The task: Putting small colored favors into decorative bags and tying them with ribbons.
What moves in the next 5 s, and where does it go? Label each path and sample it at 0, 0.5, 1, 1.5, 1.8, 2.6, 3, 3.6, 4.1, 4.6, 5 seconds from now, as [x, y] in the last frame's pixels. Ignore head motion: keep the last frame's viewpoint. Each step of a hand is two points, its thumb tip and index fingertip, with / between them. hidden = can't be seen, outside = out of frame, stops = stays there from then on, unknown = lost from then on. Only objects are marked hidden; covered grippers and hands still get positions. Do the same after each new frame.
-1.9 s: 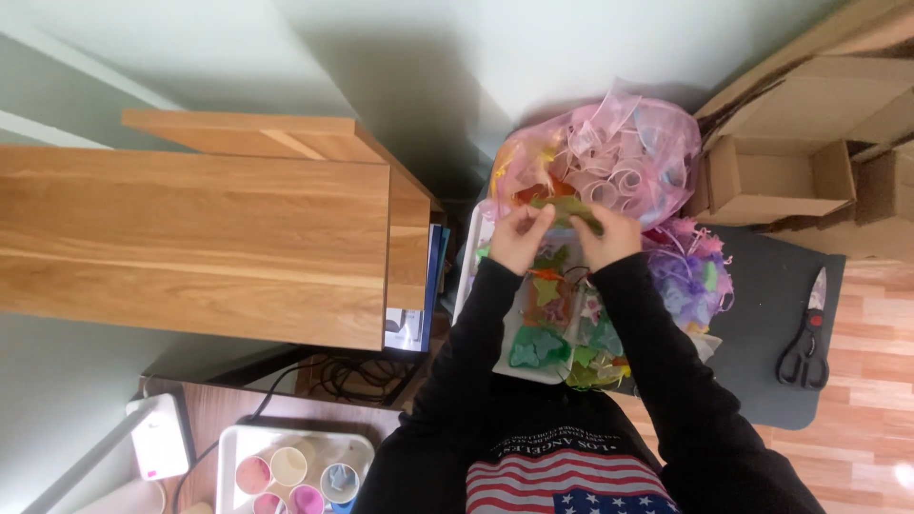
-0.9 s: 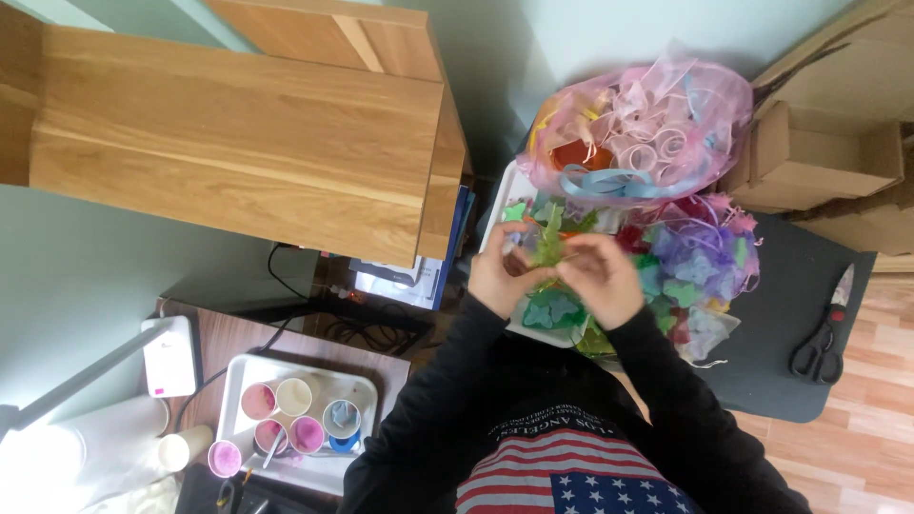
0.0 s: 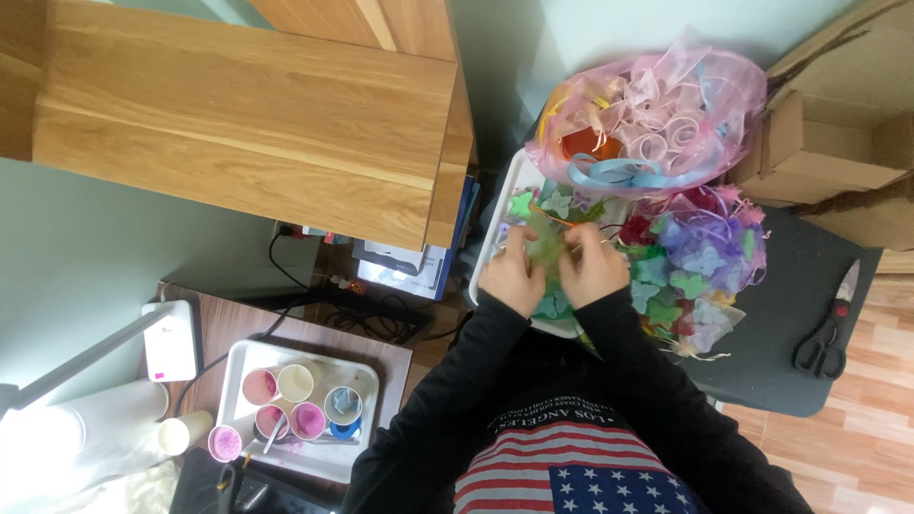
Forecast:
olive green organza bag: [547, 246] [548, 246] [545, 270] [491, 251] [502, 252] [518, 270] [532, 284] [548, 255] [554, 272] [553, 251] [542, 255]
light blue butterfly favor: hidden hidden hidden [520, 287] [535, 277] [545, 266] [543, 286] hidden hidden hidden hidden
left hand: [537, 264]/[531, 238] [547, 264]/[529, 233] [567, 298]/[547, 225] [520, 266]/[478, 212] [524, 265]/[490, 210] [540, 299]/[541, 229] [545, 318]/[564, 258] [568, 266]/[546, 204] [556, 258]/[544, 207] [547, 250]/[538, 214] [529, 250]/[521, 218]
right hand: [564, 251]/[572, 241] [575, 248]/[587, 237] [549, 266]/[560, 249] [514, 305]/[517, 275] [530, 287]/[529, 270] [570, 274]/[560, 251] [566, 286]/[561, 272] [550, 273]/[549, 242] [576, 245]/[569, 236] [560, 269]/[561, 256] [545, 279]/[552, 271]

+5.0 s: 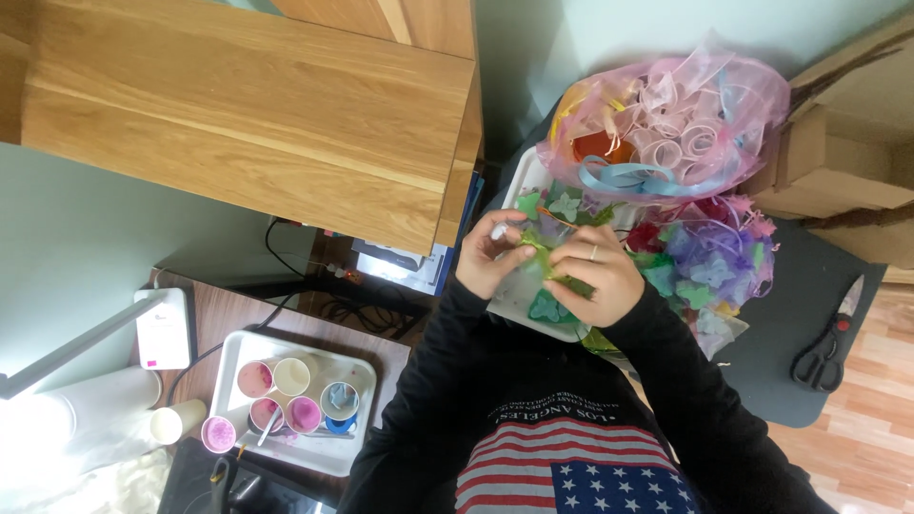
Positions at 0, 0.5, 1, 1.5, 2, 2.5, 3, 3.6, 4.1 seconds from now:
olive green organza bag: [546, 257] [537, 251] [503, 249] [489, 247] [502, 245] [538, 250] [569, 256] [568, 253] [593, 265]
light blue butterfly favor: hidden hidden [503, 262] [487, 257] [497, 256] [531, 260] hidden hidden hidden
bright green butterfly favor: [528, 204] [528, 204] [528, 204] [528, 204] [534, 213] [575, 222] [575, 253] [575, 240] [608, 265]
left hand: [532, 251]/[524, 218] [567, 298]/[553, 227] [527, 275]/[505, 236] [513, 268]/[485, 233] [521, 268]/[495, 228] [554, 272]/[532, 228] [573, 268]/[565, 245] [576, 256]/[573, 236] [586, 271]/[594, 236]
right hand: [549, 282]/[557, 274] [549, 268]/[526, 258] [555, 207]/[551, 196] [536, 225]/[522, 195] [538, 236]/[542, 199] [593, 236]/[596, 215] [602, 254]/[604, 241] [593, 252]/[595, 230] [611, 258]/[613, 247]

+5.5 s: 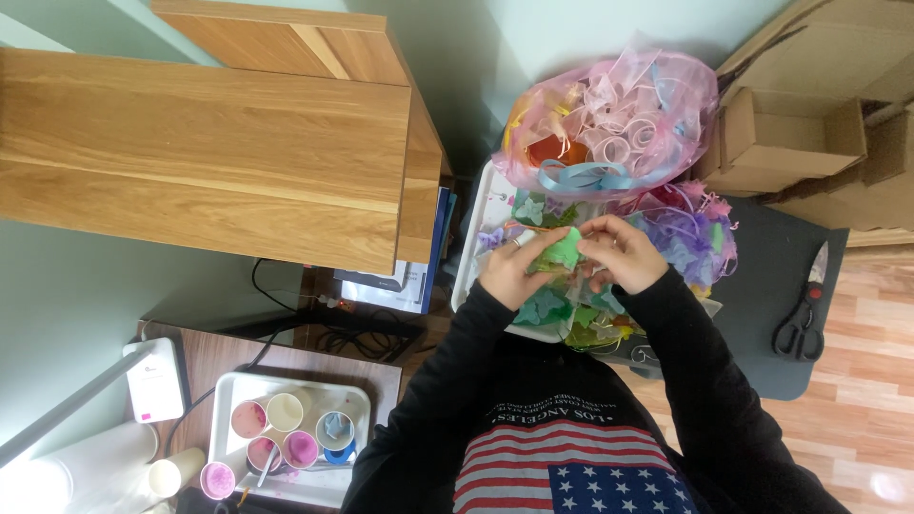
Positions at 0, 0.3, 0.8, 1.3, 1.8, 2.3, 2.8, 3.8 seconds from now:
olive green organza bag: [553, 260] [554, 264] [562, 262] [567, 242] [562, 238] [574, 251] [570, 260] [575, 251]
bright green butterfly favor: [564, 250] [568, 251] [575, 255] [586, 248] [603, 230] [637, 215] [596, 249] [586, 260]
left hand: [563, 275]/[565, 226] [568, 292]/[563, 227] [550, 270]/[552, 251] [549, 257]/[541, 245] [576, 279]/[578, 226] [560, 294]/[567, 238] [560, 300]/[568, 246] [564, 266]/[573, 236]
right hand: [583, 243]/[580, 235] [584, 249]/[573, 232] [592, 260]/[581, 241] [606, 253]/[593, 234] [628, 235]/[604, 220] [660, 223]/[653, 197] [614, 260]/[611, 232] [603, 259]/[614, 247]

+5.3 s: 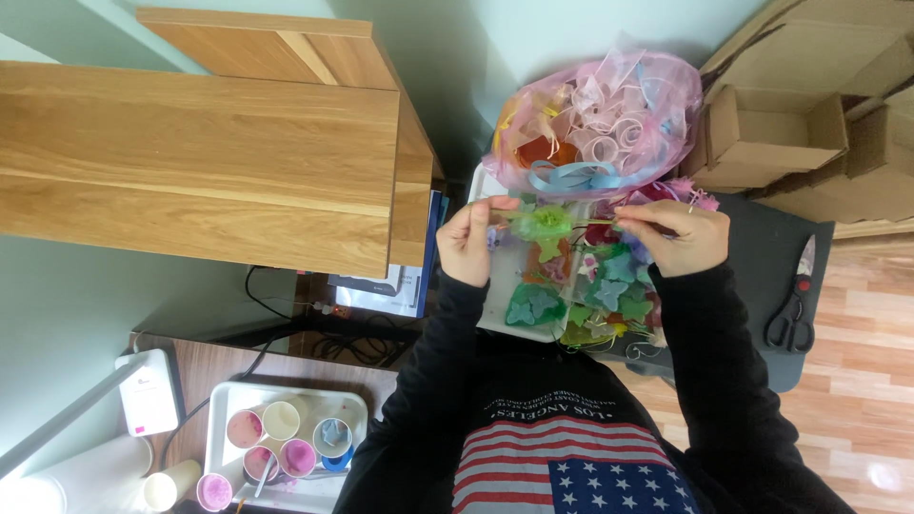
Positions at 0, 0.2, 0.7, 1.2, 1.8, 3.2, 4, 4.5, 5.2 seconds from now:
olive green organza bag: [544, 226] [548, 237] [560, 228] [562, 230] [554, 248] stops
bright green butterfly favor: [548, 223] [548, 240] [562, 229] [562, 233] [567, 242] stops
pale pink sheer organza bag: hidden hidden hidden hidden [557, 178] [560, 195] [524, 258] [528, 261] [497, 265]
left hand: [481, 204]/[505, 201] [520, 214]/[538, 213] [509, 206]/[518, 185] [552, 261]/[546, 251] [551, 190]/[547, 171] [523, 205]/[527, 206] [514, 257]/[487, 237] [510, 265]/[506, 245] [521, 289]/[484, 219]
right hand: [623, 221]/[624, 206] [598, 235]/[599, 211] [539, 246]/[551, 216] [551, 253]/[554, 224] [559, 171]/[560, 161] [598, 211]/[594, 149] [536, 257]/[549, 210] [548, 254]/[552, 220] [507, 263]/[509, 241]

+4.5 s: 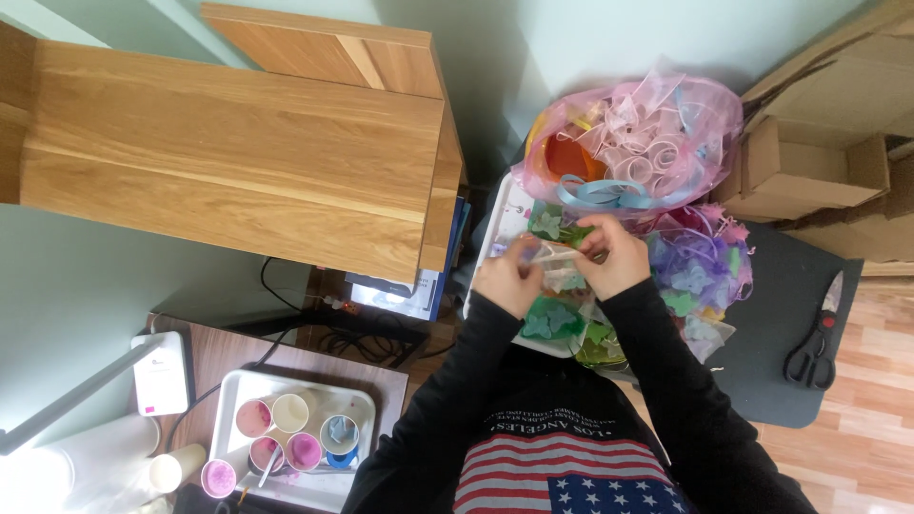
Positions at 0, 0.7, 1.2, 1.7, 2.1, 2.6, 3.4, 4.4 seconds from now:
pale pink sheer organza bag: [556, 263] [525, 264] [476, 259] [488, 257] [519, 259] [527, 259] [521, 251] [530, 248]
purple butterfly favor: hidden hidden hidden [529, 242] [534, 250] [537, 256] [551, 234] [540, 251]
left hand: [537, 265]/[535, 245] [548, 290]/[517, 217] [499, 269]/[456, 222] [509, 272]/[469, 220] [538, 277]/[512, 216] [551, 276]/[519, 212] [553, 272]/[511, 199] [567, 279]/[511, 196]
right hand: [576, 257]/[583, 223] [534, 263]/[538, 241] [516, 260]/[499, 243] [525, 251]/[522, 225] [536, 267]/[535, 233] [547, 273]/[542, 243] [564, 249]/[563, 209] [552, 263]/[546, 235]

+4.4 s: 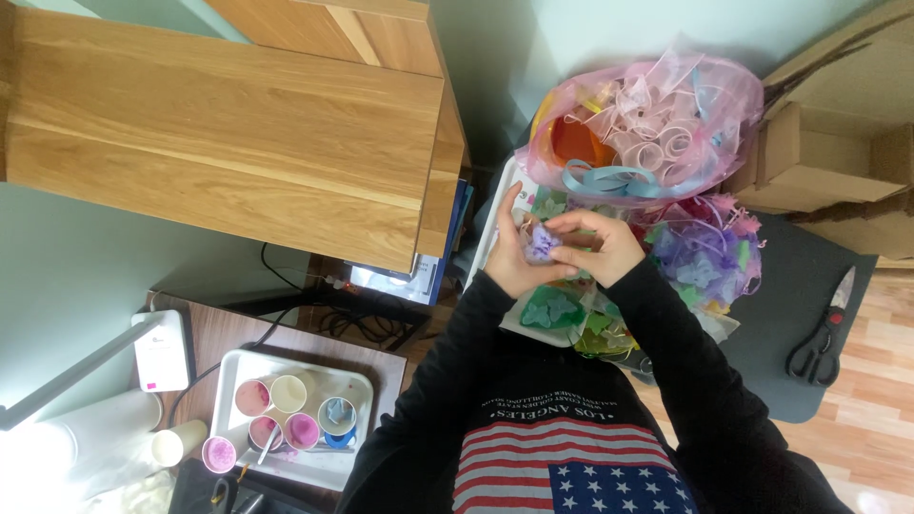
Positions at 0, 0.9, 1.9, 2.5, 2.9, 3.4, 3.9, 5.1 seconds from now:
pale pink sheer organza bag: [533, 240] [549, 280] [559, 257] [531, 247] [502, 245] [499, 235] [525, 236] [533, 254]
purple butterfly favor: [543, 243] [541, 237] [559, 251] [534, 248] hidden hidden hidden hidden
light blue butterfly favor: hidden hidden hidden hidden [491, 267] [491, 267] [587, 210] [571, 228]
left hand: [570, 272]/[514, 185] [555, 253]/[553, 211] [538, 240]/[536, 235] [520, 247]/[516, 240] [494, 259]/[489, 251] [483, 253]/[480, 245] [508, 255]/[504, 249] [535, 274]/[529, 263]
right hand: [555, 256]/[549, 227] [568, 270]/[562, 238] [583, 247]/[585, 242] [551, 256]/[554, 251] [532, 243]/[528, 232] [518, 256]/[524, 225] [627, 181]/[590, 181] [600, 219]/[583, 203]

